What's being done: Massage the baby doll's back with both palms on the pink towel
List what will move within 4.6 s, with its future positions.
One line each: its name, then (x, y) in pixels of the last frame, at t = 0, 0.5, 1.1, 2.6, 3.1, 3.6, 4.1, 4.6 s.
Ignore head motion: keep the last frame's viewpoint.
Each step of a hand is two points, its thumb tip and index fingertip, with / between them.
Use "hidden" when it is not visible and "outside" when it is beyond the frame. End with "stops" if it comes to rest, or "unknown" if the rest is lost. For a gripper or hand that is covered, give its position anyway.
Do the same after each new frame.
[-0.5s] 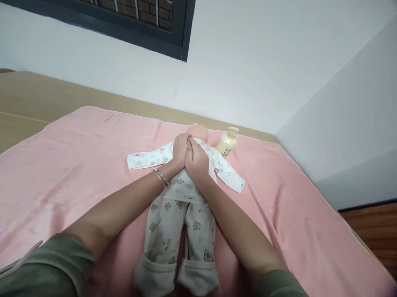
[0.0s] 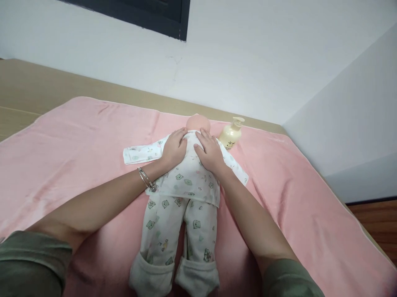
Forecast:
left hand: (184, 138)/(189, 132) (180, 139)/(187, 137) (180, 139)/(188, 137) (191, 151)/(192, 154) (193, 147)/(193, 146) (191, 140)/(192, 141) (191, 140)/(191, 143) (190, 144)/(192, 146)
right hand: (195, 143)/(195, 132) (188, 150)/(183, 138) (190, 145)/(190, 131) (196, 142)/(201, 135) (199, 143)/(198, 142) (201, 150)/(198, 154) (195, 147)/(195, 145) (197, 141)/(201, 140)

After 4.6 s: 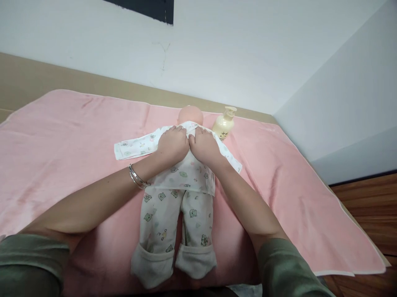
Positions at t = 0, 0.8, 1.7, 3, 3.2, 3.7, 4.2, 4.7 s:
left hand: (184, 136)/(186, 138) (184, 132)/(184, 134) (185, 145)/(187, 142) (184, 135)/(182, 138) (182, 129)/(181, 135) (184, 133)/(183, 136) (183, 135)/(183, 133) (183, 137)/(182, 142)
right hand: (191, 133)/(195, 132) (190, 134)/(193, 126) (194, 134)/(197, 133) (191, 137)/(189, 138) (191, 144)/(188, 144) (191, 135)/(193, 131) (189, 136)/(192, 130) (191, 133)/(194, 133)

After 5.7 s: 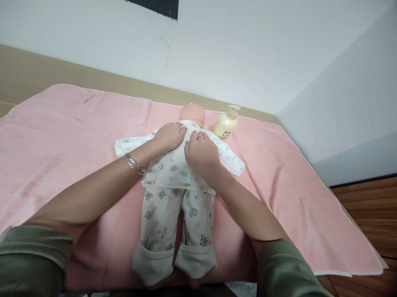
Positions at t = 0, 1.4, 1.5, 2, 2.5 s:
left hand: (184, 125)/(181, 133) (181, 127)/(185, 123) (180, 126)/(185, 124) (179, 123)/(184, 130) (179, 124)/(184, 130)
right hand: (189, 141)/(189, 141) (192, 133)/(186, 122) (190, 135)/(185, 127) (191, 133)/(186, 123) (193, 131)/(193, 116)

